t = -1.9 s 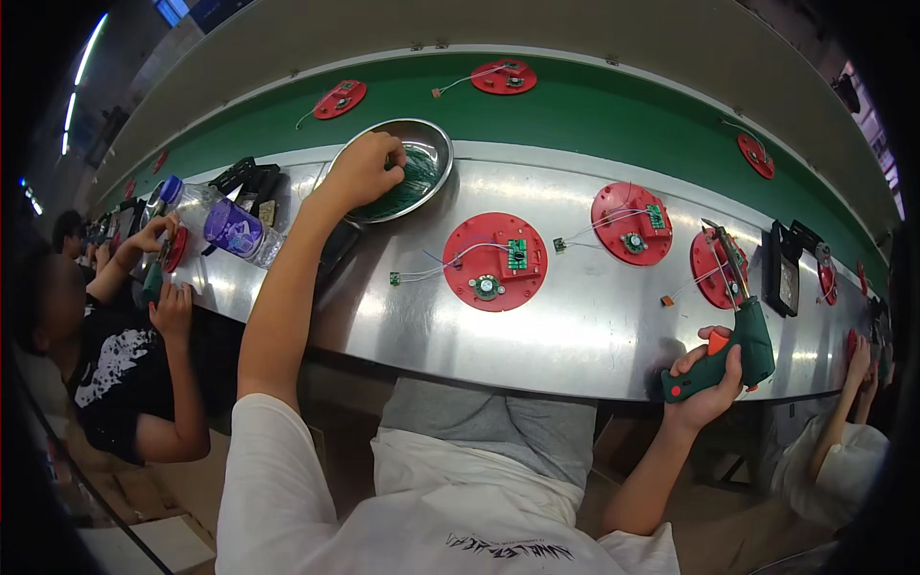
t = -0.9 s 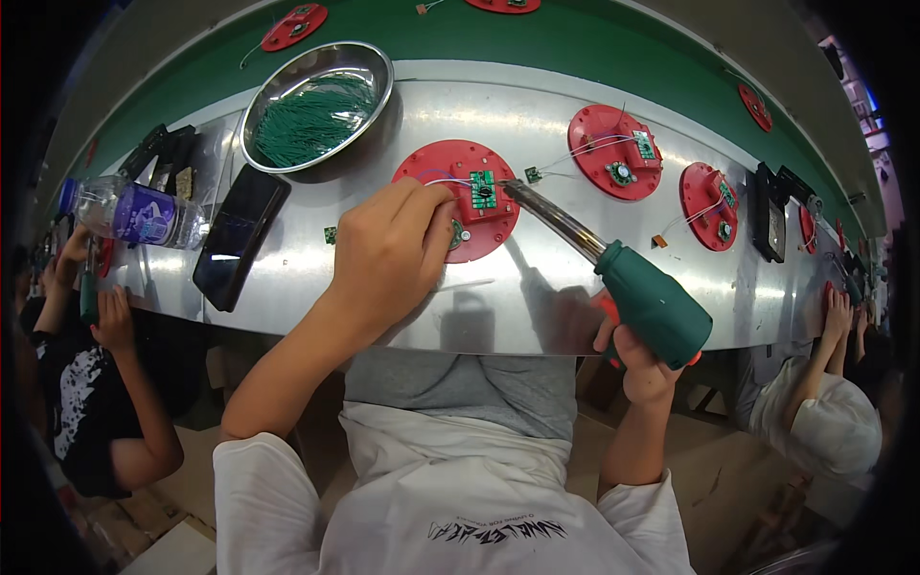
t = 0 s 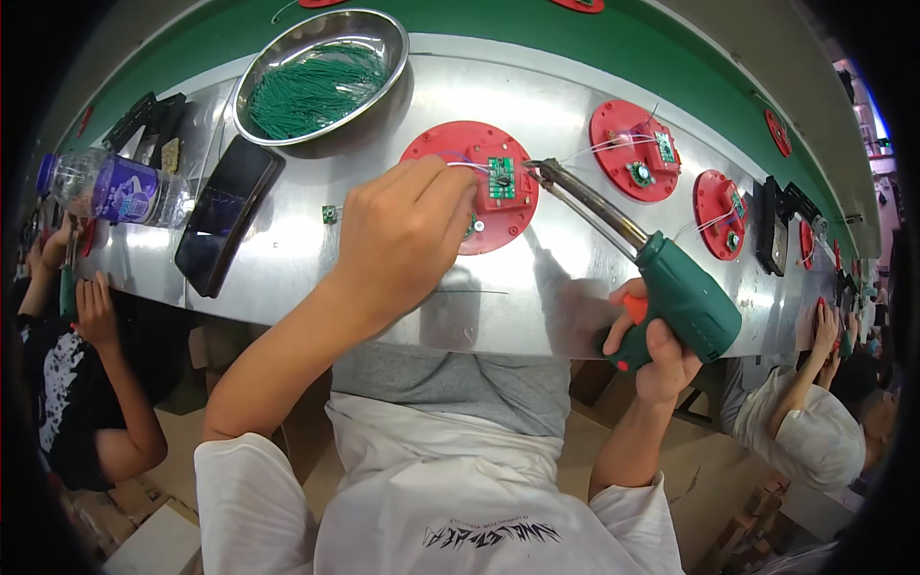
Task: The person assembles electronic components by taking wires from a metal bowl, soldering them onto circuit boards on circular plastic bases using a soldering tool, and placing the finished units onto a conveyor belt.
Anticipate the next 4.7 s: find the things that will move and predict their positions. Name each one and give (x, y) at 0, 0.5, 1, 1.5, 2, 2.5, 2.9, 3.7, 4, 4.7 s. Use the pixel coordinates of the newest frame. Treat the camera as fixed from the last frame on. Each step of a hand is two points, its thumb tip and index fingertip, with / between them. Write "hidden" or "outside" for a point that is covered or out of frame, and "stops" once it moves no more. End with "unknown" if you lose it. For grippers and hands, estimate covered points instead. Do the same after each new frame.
green soldering gun: (678, 287) (672, 295) (654, 296) (678, 269) (708, 274) (730, 277) (732, 273) (734, 282) (733, 298) (727, 306)
red round base with circuit board: (470, 185) (470, 185) (470, 185) (470, 185) (470, 185) (470, 185) (470, 185) (477, 192) (503, 96) outside
red round base with circuit board: outside outside outside outside outside outside outside outside outside (596, 12)
thin green wire: (479, 178) (479, 181) (478, 183) (488, 171) (479, 175) (455, 192) (435, 206) hidden hidden hidden
left hand: (463, 194)/(467, 184) (453, 182)/(456, 169) (465, 191)/(474, 179) (468, 178)/(477, 167) (459, 187)/(468, 173) (459, 224)/(465, 197) (474, 351)/(474, 317) (465, 198)/(428, 158) (475, 76)/(457, 73) (576, 1)/outside
right hand: (657, 324)/(654, 260) (636, 329)/(643, 279) (617, 331)/(619, 293) (658, 304)/(643, 256) (695, 312)/(674, 262) (726, 297)/(685, 270) (727, 294)/(689, 270) (730, 299)/(701, 273) (724, 315)/(699, 289) (719, 317)/(699, 288)

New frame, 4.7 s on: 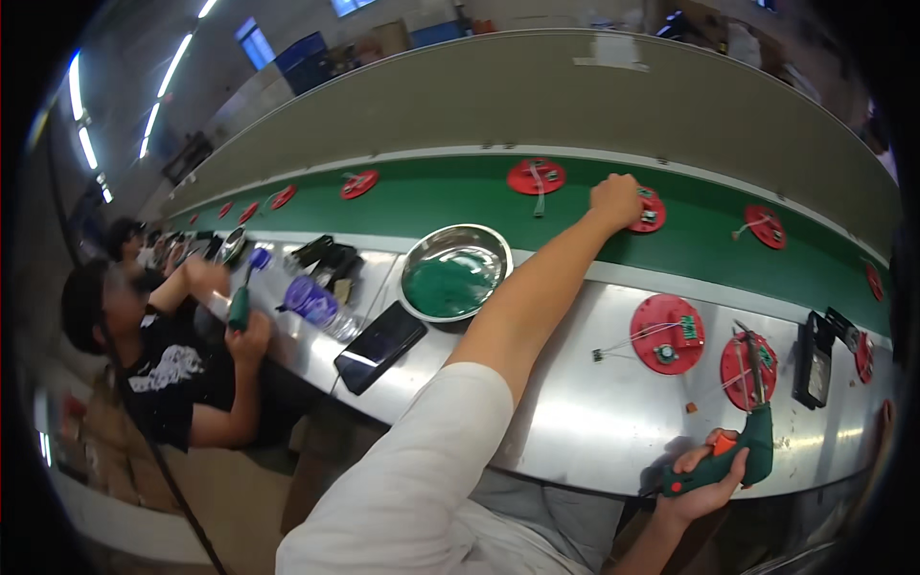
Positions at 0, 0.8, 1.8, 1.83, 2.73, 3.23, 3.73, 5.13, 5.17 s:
green soldering gun: (753, 438) (752, 418) (753, 415) (752, 415) (641, 428) (646, 425) (640, 426) (676, 416) (674, 417)
red round base with circuit board: (641, 210) (515, 365) stops
thin green wire: hidden hidden hidden hidden (522, 360) (523, 363) (521, 363) (464, 365) (460, 364)
left hand: (630, 200)/(625, 194) (484, 339)/(481, 266) (472, 268)/(473, 264) (472, 265)/(473, 261) (515, 369)/(515, 363) (512, 368)/(515, 360) (513, 368)/(514, 356) (462, 351)/(460, 349) (455, 351)/(453, 348)
right hand: (746, 450)/(726, 429) (747, 431)/(722, 417) (747, 430)/(721, 417) (747, 430)/(721, 417) (616, 454)/(616, 427) (618, 454)/(620, 428) (612, 457)/(615, 433) (658, 441)/(657, 402) (657, 441)/(657, 402)

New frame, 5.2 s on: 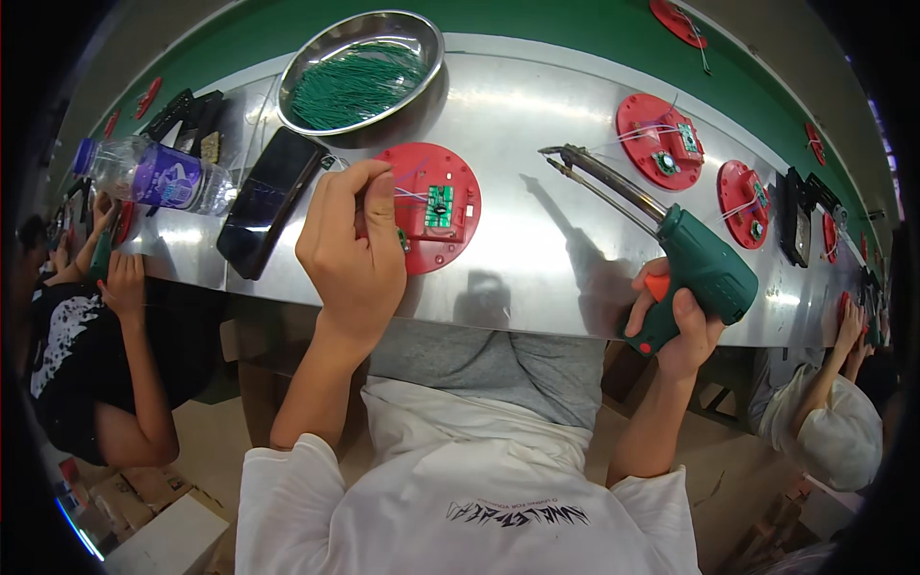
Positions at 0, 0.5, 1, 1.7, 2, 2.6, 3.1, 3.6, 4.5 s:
green soldering gun: (701, 262) (637, 300) (607, 288) (679, 266) (726, 246) (777, 286) (777, 288) (779, 286) (780, 280)
red round base with circuit board: (421, 207) (421, 207) (421, 207) (421, 207) (421, 207) (518, 135) (715, 39) stops
red round base with circuit board: outside outside outside outside outside outside outside outside (490, 186)
thin green wire: (400, 194) (418, 219) (429, 216) (427, 217) hidden hidden hidden hidden hidden
left hand: (388, 176)/(383, 172) (405, 229)/(404, 219) (415, 222)/(416, 213) (416, 223)/(416, 215) (354, 200)/(345, 188) (504, 160)/(516, 95) outside outside (397, 41)/(404, 36)
right hand: (688, 292)/(673, 237) (604, 335)/(606, 282) (587, 330)/(577, 289) (649, 306)/(644, 249) (717, 269)/(701, 229) (770, 299)/(748, 277) (770, 298)/(747, 277) (772, 299)/(750, 278) (771, 288)/(753, 272)

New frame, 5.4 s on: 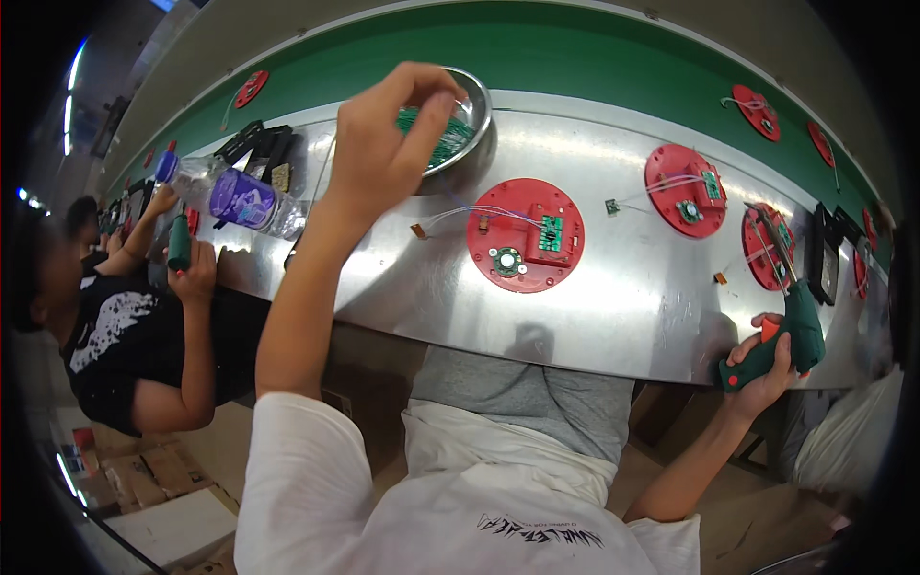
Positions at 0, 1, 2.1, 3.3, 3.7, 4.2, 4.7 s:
green soldering gun: (799, 325) (674, 325) (683, 337) (747, 308) (799, 293) (804, 325) (806, 310)
red round base with circuit board: (526, 236) (526, 236) (526, 236) (526, 236) (526, 236) (524, 184) (678, 70)
thin green wire: (463, 103) (526, 234) (529, 235) (529, 233) hidden hidden hidden
left hand: (449, 103)/(451, 95) (512, 243)/(513, 234) (512, 246)/(519, 233) (516, 247)/(523, 235) (505, 243)/(514, 232) (505, 170)/(527, 137) (656, 175)/(665, 161)
right hand: (787, 334)/(770, 316) (643, 359)/(643, 328) (647, 369)/(657, 325) (730, 336)/(727, 281) (790, 306)/(776, 277) (797, 325)/(781, 308) (797, 313)/(779, 302)

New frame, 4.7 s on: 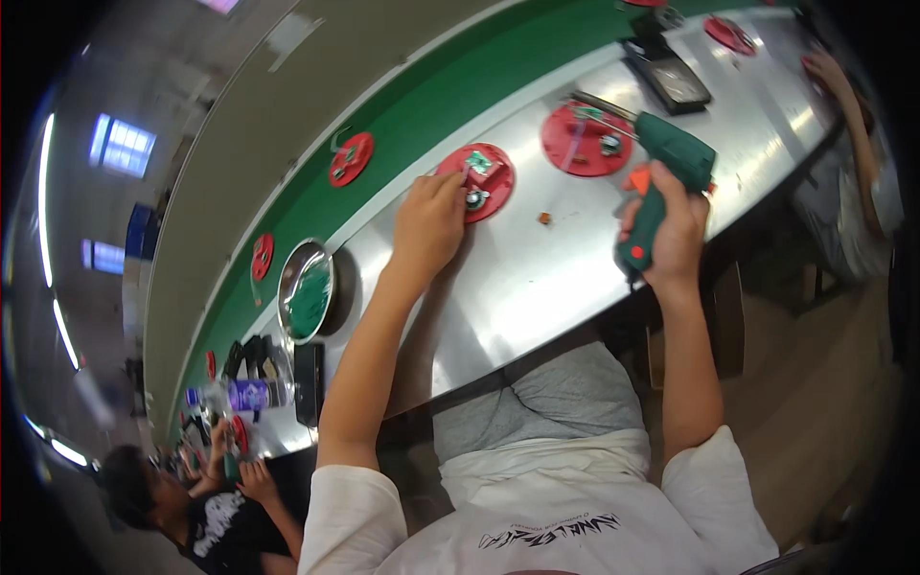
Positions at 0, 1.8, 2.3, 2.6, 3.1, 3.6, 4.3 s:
green soldering gun: (670, 152) (655, 152) (695, 161) (620, 199) (515, 253) (504, 248) (500, 243)
red round base with circuit board: (476, 181) (406, 269) stops
thin green wire: hidden hidden hidden (358, 266) (400, 265) (401, 266) hidden
left hand: (460, 195)/(459, 178) (302, 257)/(296, 252) (295, 255)/(290, 246) (352, 278)/(347, 270) (402, 279)/(398, 273) (402, 277)/(398, 273) unknown
right hand: (659, 166)/(638, 176) (640, 160)/(628, 176) (680, 174)/(658, 184) (612, 229)/(594, 191) (513, 293)/(499, 272) (504, 287)/(498, 278) (500, 279)/(492, 263)

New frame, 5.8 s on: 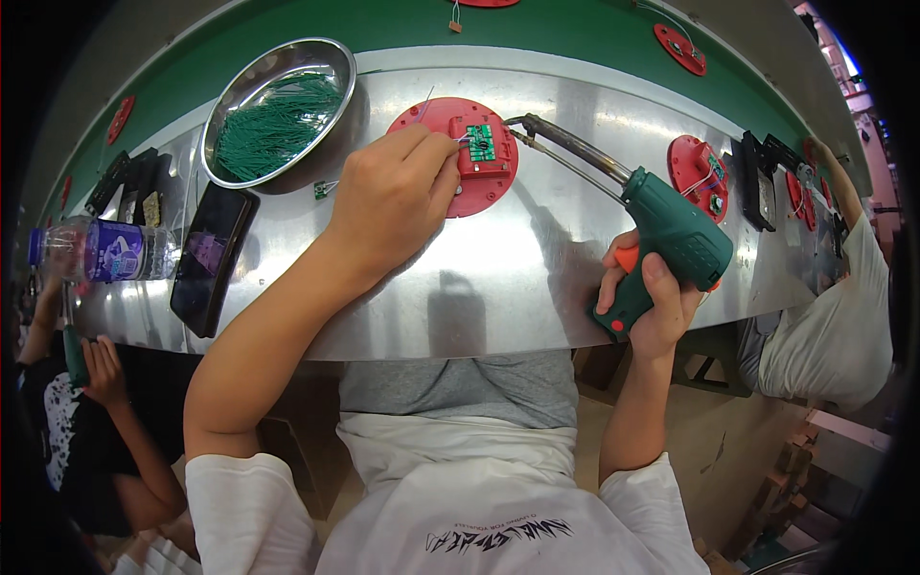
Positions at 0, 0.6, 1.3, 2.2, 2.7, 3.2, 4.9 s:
green soldering gun: (671, 227) (670, 229) (641, 235) (669, 230) (674, 229) (678, 232) (683, 231)
thin green wire: (461, 147) (450, 146) (458, 147) (462, 148) (462, 148) (460, 148) (413, 163)
left hand: (454, 161)/(450, 156) (437, 143)/(431, 139) (450, 161)/(443, 157) (455, 160)/(447, 155) (454, 157)/(449, 152) (452, 161)/(445, 154) (367, 161)/(373, 139)
right hand: (647, 259)/(638, 217) (646, 259)/(638, 218) (613, 271)/(612, 241) (652, 263)/(639, 212) (655, 259)/(641, 216) (659, 257)/(647, 215) (670, 252)/(651, 223)

